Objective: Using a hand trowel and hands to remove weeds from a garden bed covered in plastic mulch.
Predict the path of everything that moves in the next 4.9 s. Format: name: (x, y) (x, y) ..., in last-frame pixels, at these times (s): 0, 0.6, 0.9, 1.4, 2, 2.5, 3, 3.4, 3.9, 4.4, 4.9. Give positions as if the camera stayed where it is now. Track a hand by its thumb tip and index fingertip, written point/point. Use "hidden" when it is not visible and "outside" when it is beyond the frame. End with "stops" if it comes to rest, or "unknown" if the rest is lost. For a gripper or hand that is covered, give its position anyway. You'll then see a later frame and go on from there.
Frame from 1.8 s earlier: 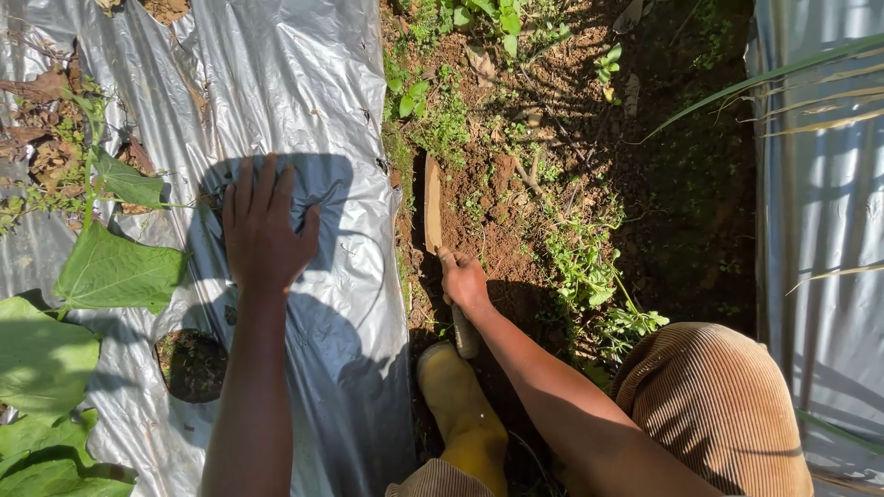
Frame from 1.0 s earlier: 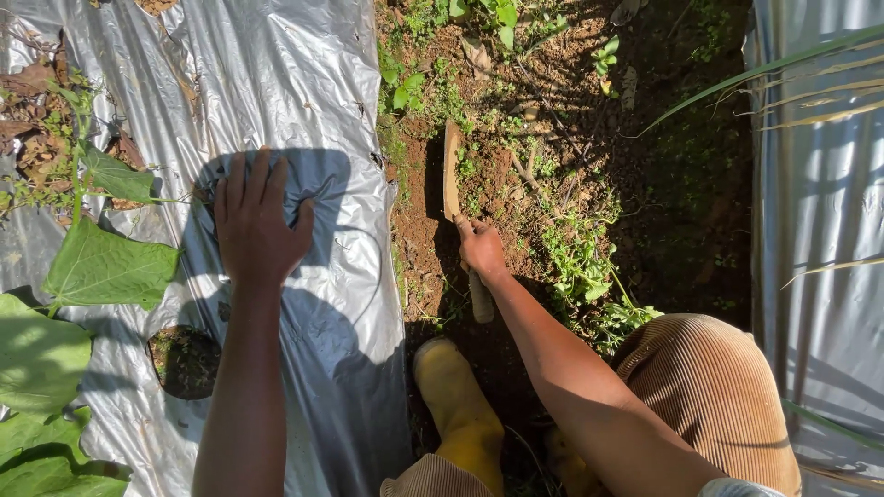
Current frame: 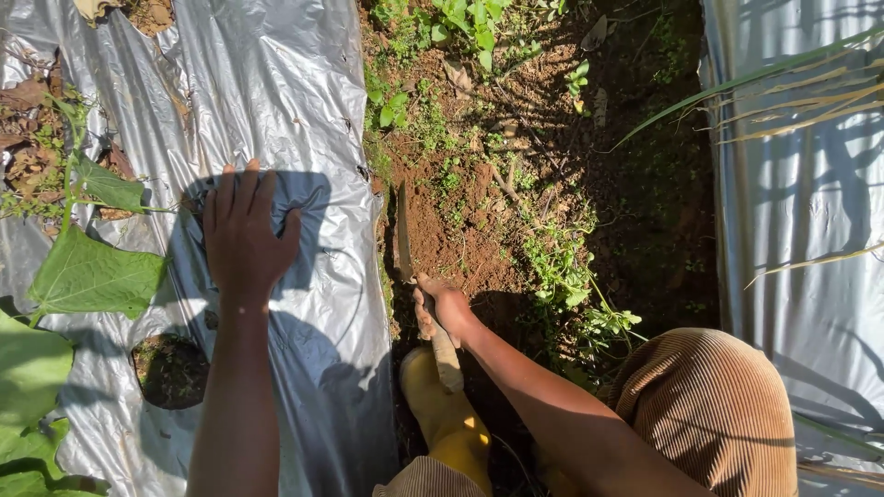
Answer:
soil-covered hand trowel with wooden handle: (410, 273) (408, 283) (402, 287) (397, 279) (400, 282) (391, 287) (408, 275) (459, 253) (456, 254) stops
right hand: (423, 274)/(419, 301) (419, 292)/(416, 319) (415, 290)/(410, 316) (414, 286)/(411, 311) (412, 290)/(410, 314) (410, 293)/(407, 315) (418, 283)/(416, 309) (456, 268)/(461, 287) (452, 270)/(456, 284) (453, 265)/(463, 271) (447, 266)/(460, 267)

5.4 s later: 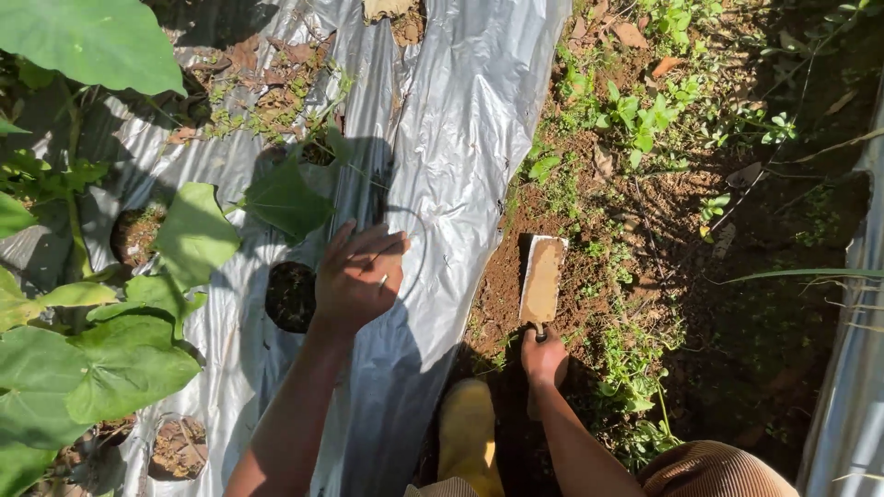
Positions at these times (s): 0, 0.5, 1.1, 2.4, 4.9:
clump of small weeds and dry leaves: (268, 94) (268, 94) (268, 79) (180, 85) hidden
left hand: (394, 254)/(403, 246) (257, 123)/(229, 85) (246, 80)/(232, 82) (181, 95)/(151, 117) unknown
right hand: (532, 332)/(536, 339) (545, 327)/(556, 328) (536, 334)/(538, 348) (533, 332)/(534, 342) (533, 329)/(542, 340)

